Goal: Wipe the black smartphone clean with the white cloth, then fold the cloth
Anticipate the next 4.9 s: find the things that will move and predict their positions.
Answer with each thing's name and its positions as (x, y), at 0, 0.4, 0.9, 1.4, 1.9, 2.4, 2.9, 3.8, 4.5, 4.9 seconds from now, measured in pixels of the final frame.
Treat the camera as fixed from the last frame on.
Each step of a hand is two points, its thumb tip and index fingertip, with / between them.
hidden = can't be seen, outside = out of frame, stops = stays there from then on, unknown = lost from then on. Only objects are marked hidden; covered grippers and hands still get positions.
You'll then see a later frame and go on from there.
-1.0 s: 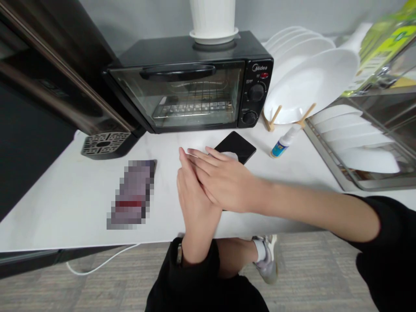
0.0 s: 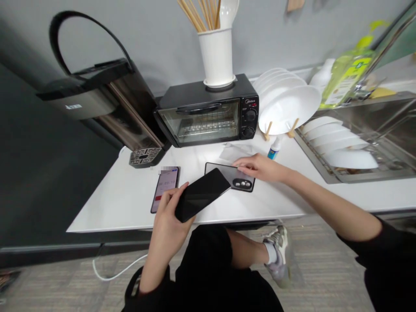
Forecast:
black smartphone: (202, 194) (223, 189) (238, 187) (237, 188) (239, 188) (234, 195) (224, 194) (233, 194) stops
white cloth: (236, 153) (236, 153) (236, 153) (236, 153) (236, 153) (236, 153) (236, 153) (239, 155) (244, 169) (255, 184)
gray phone case: (229, 177) (234, 187) hidden hidden hidden hidden hidden hidden hidden hidden
left hand: (192, 208)/(187, 182) (219, 201)/(211, 178) (238, 204)/(224, 177) (237, 200)/(225, 176) (240, 200)/(229, 176) (241, 207)/(230, 177) (214, 192)/(214, 197) (227, 212)/(215, 191) (226, 209)/(213, 191) (231, 218)/(226, 194)
right hand: (237, 171)/(230, 171) (230, 164)/(224, 170) (243, 174)/(232, 166) (254, 192)/(234, 171) (239, 181)/(230, 175) (232, 179)/(225, 173) (228, 181)/(230, 181) (239, 161)/(237, 159) (228, 207)/(223, 189) (259, 196)/(251, 190)

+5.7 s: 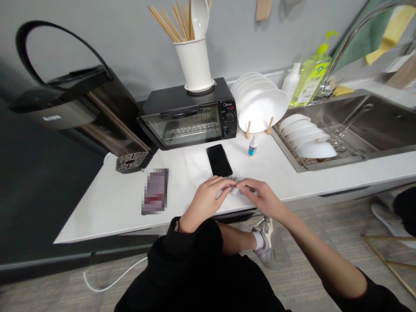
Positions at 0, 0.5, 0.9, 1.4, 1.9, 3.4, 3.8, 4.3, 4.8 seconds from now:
white cloth: (233, 186) (228, 190) (222, 186) (217, 190) (218, 190) (223, 186) (226, 198) (224, 191) (225, 193)
left hand: (232, 190)/(236, 185) (226, 192)/(224, 191) (213, 177)/(215, 177) (215, 178)/(216, 180) (219, 175)/(215, 183) (208, 175)/(206, 176) (218, 216)/(214, 218) (208, 189)/(209, 179) (219, 182)/(220, 165)
right hand: (241, 187)/(236, 189) (229, 188)/(231, 177) (235, 174)/(228, 173) (222, 181)/(220, 172) (216, 190)/(217, 172) (240, 170)/(237, 169) (245, 207)/(239, 202) (237, 182)/(234, 175) (256, 161)/(259, 152)

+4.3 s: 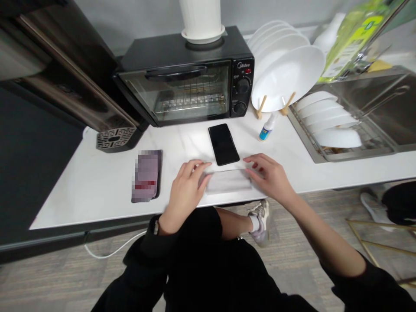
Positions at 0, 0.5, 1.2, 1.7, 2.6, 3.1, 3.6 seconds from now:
left hand: (211, 177)/(212, 166) (225, 169)/(226, 150) (130, 176)/(125, 158) (146, 182)/(135, 160) unknown
right hand: (247, 171)/(243, 163) (272, 148)/(275, 137) (282, 107)/(266, 121) (277, 106)/(265, 121) (276, 107)/(276, 120) (274, 107)/(273, 119) (274, 107)/(278, 124)

